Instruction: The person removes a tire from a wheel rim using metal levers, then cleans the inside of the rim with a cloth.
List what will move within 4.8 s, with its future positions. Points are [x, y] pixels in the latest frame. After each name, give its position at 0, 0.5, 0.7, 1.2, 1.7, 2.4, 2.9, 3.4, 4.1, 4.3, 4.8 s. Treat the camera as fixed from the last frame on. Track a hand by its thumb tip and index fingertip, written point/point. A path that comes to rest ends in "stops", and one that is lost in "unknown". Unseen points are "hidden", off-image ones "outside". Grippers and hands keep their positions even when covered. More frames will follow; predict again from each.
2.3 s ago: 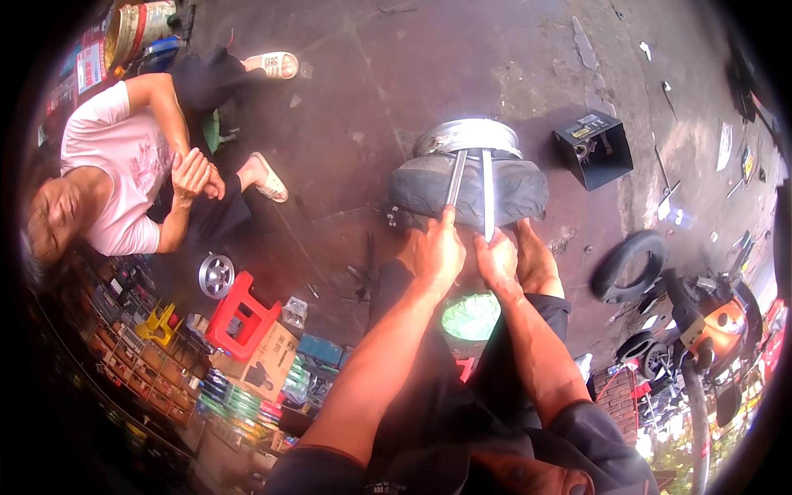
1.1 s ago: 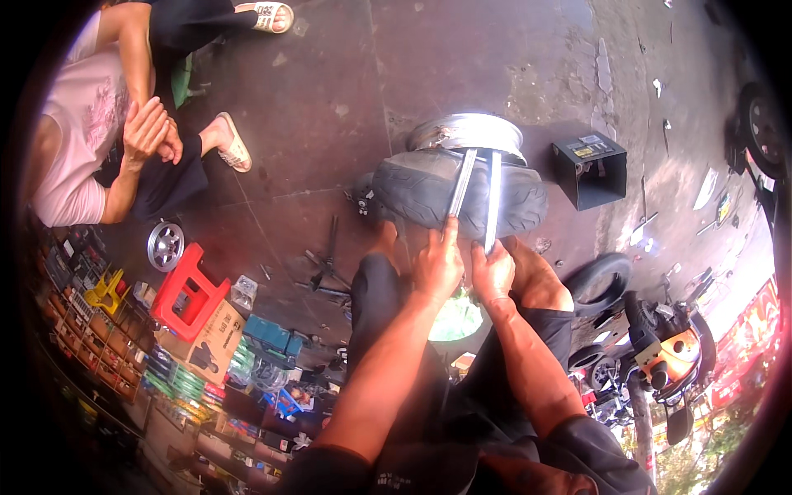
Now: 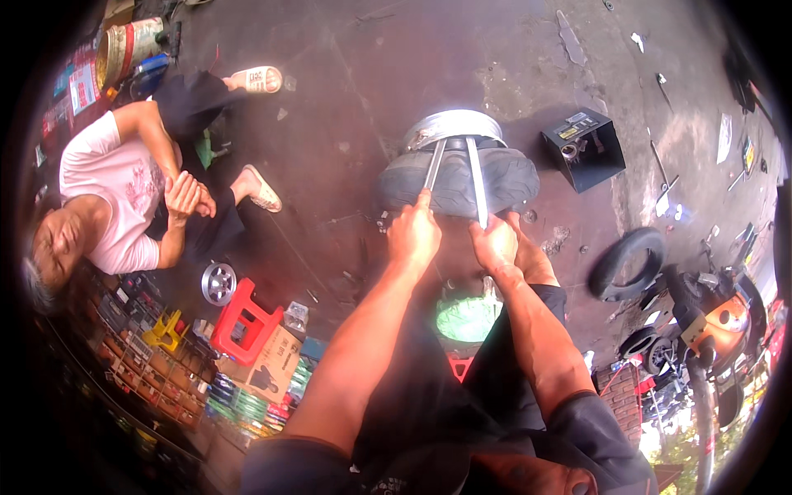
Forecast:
black rubber tire: [458, 181] [454, 187] [453, 183] [458, 181] [446, 140] [446, 140] [446, 140] [444, 135] [440, 220] [426, 234] [416, 222]
silver wheel rim: [454, 130] [436, 135] [433, 138] [442, 134] [389, 56] stops
flat metal tire lever: [433, 170] [427, 178] [421, 175] [412, 175] [403, 103] [364, 175] [346, 196] [357, 213] [363, 222] stops
flat metal tire lever: [478, 183] [487, 186] [489, 183] [486, 181] [499, 135] [364, 206] [353, 223] [358, 242] [382, 230] stops
left hand: [428, 215]/[422, 193] [438, 220]/[432, 202] [426, 207]/[427, 195] [412, 204]/[413, 191] [407, 127]/[404, 115] [387, 200]/[381, 204] [354, 216]/[351, 213] [363, 236]/[360, 233] [369, 264]/[362, 261] [338, 279]/[332, 276] [360, 336]/[350, 334]
right hand: [472, 225]/[480, 225] [480, 228]/[492, 228] [481, 225]/[495, 228] [482, 221]/[493, 221] [486, 181]/[492, 179] [403, 228]/[407, 221] [407, 168]/[418, 147] [411, 180]/[414, 151] [454, 241]/[451, 211] [442, 252]/[436, 203] [409, 233]/[414, 187]

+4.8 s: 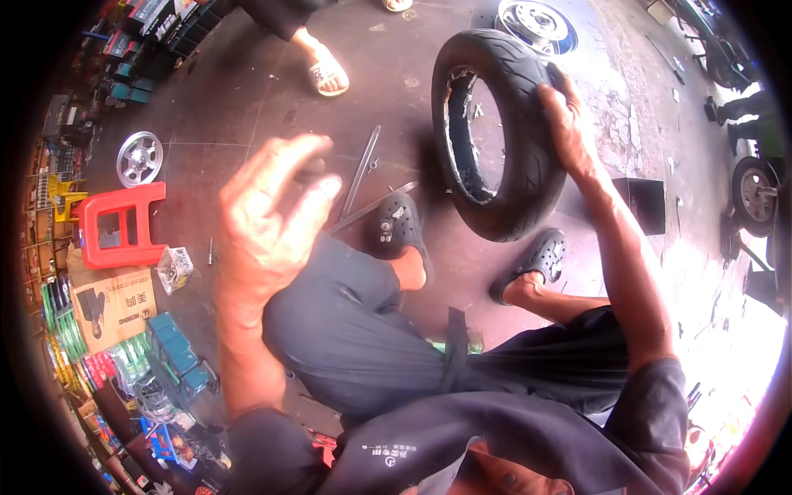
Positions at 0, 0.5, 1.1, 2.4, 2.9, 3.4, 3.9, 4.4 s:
black rubber tire: [499, 134] [492, 123] [462, 62] [466, 143] [469, 148] [474, 146] [480, 151] [478, 140]
blue-handled scissors: hidden hidden [267, 390] [285, 336] [439, 129] [477, 128] [465, 120] [319, 130]
left hand: [326, 180]/[320, 144] [375, 215]/[366, 191] [355, 238]/[349, 209] [291, 329]/[288, 324] [445, 145]/[439, 126] [475, 135]/[486, 118] [459, 96]/[468, 100] [337, 109]/[345, 109]
right hand: [535, 87]/[552, 65] [504, 76]/[532, 49] [461, 81]/[474, 36] [465, 106]/[468, 65] [452, 134]/[457, 94] [473, 112]/[473, 99] [467, 128]/[479, 118] [480, 123]/[494, 52]

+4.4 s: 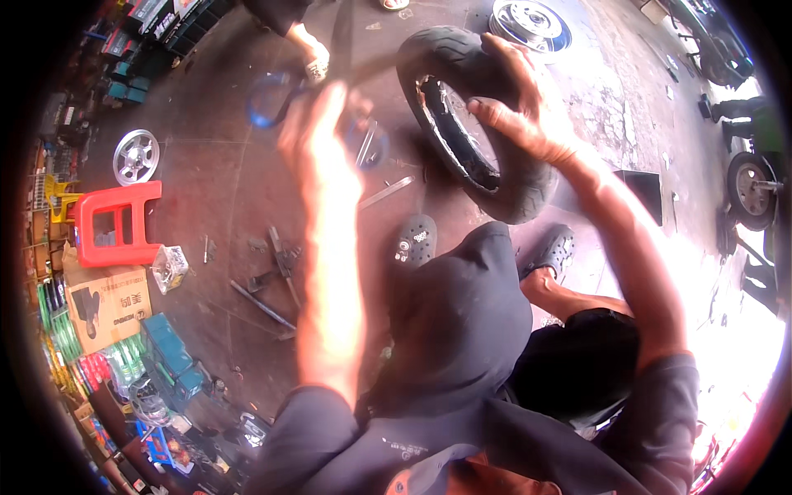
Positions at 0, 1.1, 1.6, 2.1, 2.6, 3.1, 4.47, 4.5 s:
black rubber tire: [476, 124] [480, 87] [474, 74] [476, 70] [482, 73] [481, 73] [487, 98] [485, 100]
blue-handled scissors: [324, 99] [430, 156] [409, 133] [414, 127] [414, 122] [410, 120] [418, 146] [415, 147]
left hand: [339, 90]/[347, 91] [435, 163]/[427, 165] [411, 135]/[409, 138] [413, 130]/[404, 133] [417, 133]/[406, 136] [416, 132]/[405, 134] [415, 147]/[407, 151] [416, 150]/[407, 154]
right hand: [479, 106]/[491, 40] [518, 112]/[516, 50] [487, 63]/[507, 43] [491, 61]/[501, 32] [495, 79]/[508, 40] [498, 83]/[503, 34] [532, 172]/[579, 95] [527, 185]/[575, 111]

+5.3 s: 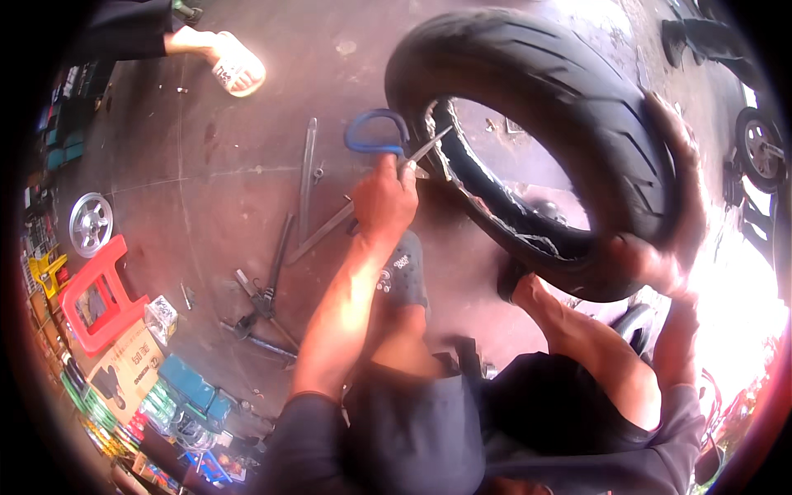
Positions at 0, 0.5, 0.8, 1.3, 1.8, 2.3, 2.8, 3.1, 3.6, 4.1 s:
black rubber tire: [530, 153] [503, 165] [517, 165] [506, 170] [513, 184] [507, 186] [508, 188] [512, 193] [508, 128] [541, 155]
blue-handled scissors: [405, 166] [450, 213] [435, 201] [461, 210] [442, 199] [487, 185] [476, 199] [436, 175] [411, 174] [436, 185]
left hand: [402, 161]/[388, 155] [434, 189]/[419, 188] [445, 205]/[433, 202] [449, 215]/[438, 206] [444, 200]/[439, 194] [472, 199]/[470, 196] [460, 207]/[456, 204] [440, 182]/[433, 177] [416, 170]/[401, 163] [442, 191]/[429, 182]
right hand: [627, 252]/[655, 100] [555, 245]/[587, 66] [561, 226]/[595, 61] [550, 162]/[585, 61] [536, 181]/[589, 71] [520, 200]/[592, 71] [536, 179]/[591, 75] [529, 204]/[594, 79] [577, 262]/[669, 133] [629, 247]/[678, 114]

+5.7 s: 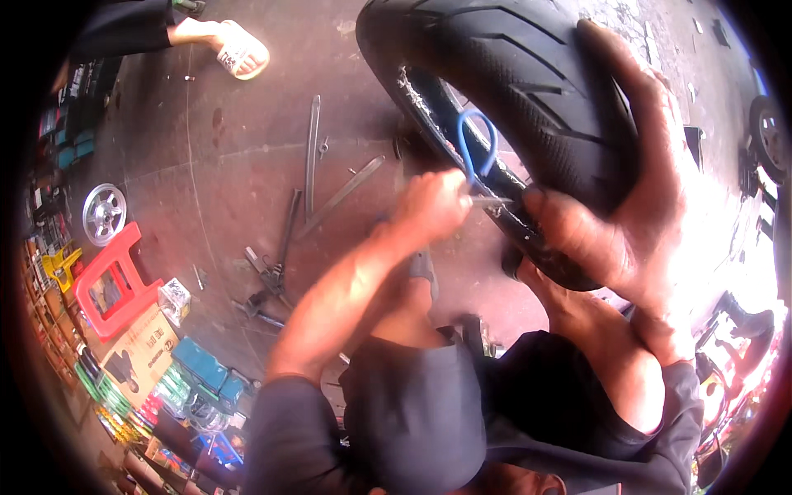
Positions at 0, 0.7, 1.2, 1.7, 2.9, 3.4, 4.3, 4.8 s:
black rubber tire: [501, 130] [523, 120] [547, 102] [550, 114] [532, 109] [572, 107] [530, 92] [535, 100]
blue-handled scissors: [469, 198] [408, 171] [422, 176] [424, 120] [388, 106] [408, 166] [456, 105] [482, 152]
left hand: [454, 180]/[448, 177] [409, 168]/[396, 168] [429, 179]/[417, 166] [434, 132]/[421, 122] [396, 116]/[378, 111] [416, 167]/[402, 157] [450, 114]/[451, 105] [505, 133]/[505, 133]
right hand: [531, 199]/[612, 22] [575, 245]/[639, 171] [616, 238]/[682, 150] [615, 201]/[685, 114] [579, 272]/[677, 171] [631, 242]/[716, 150] [573, 221]/[677, 105] [570, 222]/[670, 107]

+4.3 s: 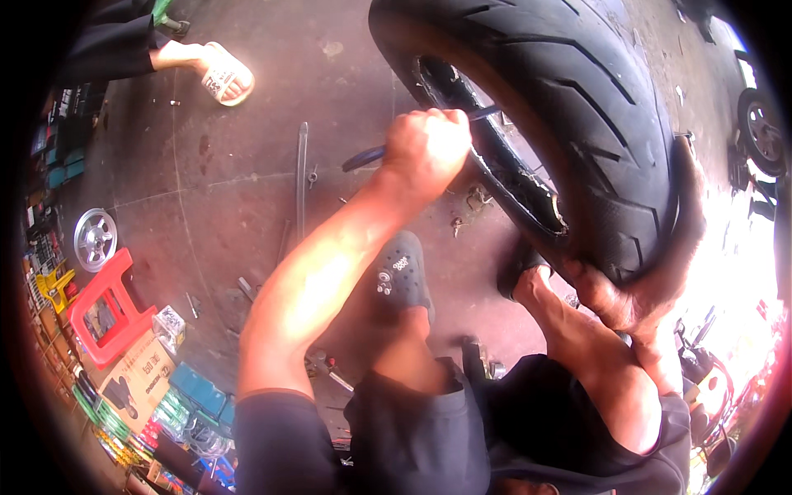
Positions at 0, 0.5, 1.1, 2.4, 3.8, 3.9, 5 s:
black rubber tire: [532, 130] [537, 138] [522, 138] [547, 129] [545, 117] [544, 115] [515, 99]
blue-handled scissors: [448, 131] [475, 177] [443, 137] [418, 191] [421, 110] [430, 128] [417, 139]
left hand: [442, 140]/[442, 131] [498, 157]/[498, 157] [506, 143]/[510, 139] [425, 193]/[412, 179] [432, 113]/[418, 111] [438, 131]/[423, 126] [423, 137]/[409, 134]
right hand: [575, 263]/[682, 139] [572, 261]/[676, 143] [582, 260]/[687, 147] [626, 257]/[681, 163] [616, 209]/[675, 91] [616, 209]/[670, 89] [576, 242]/[682, 148]

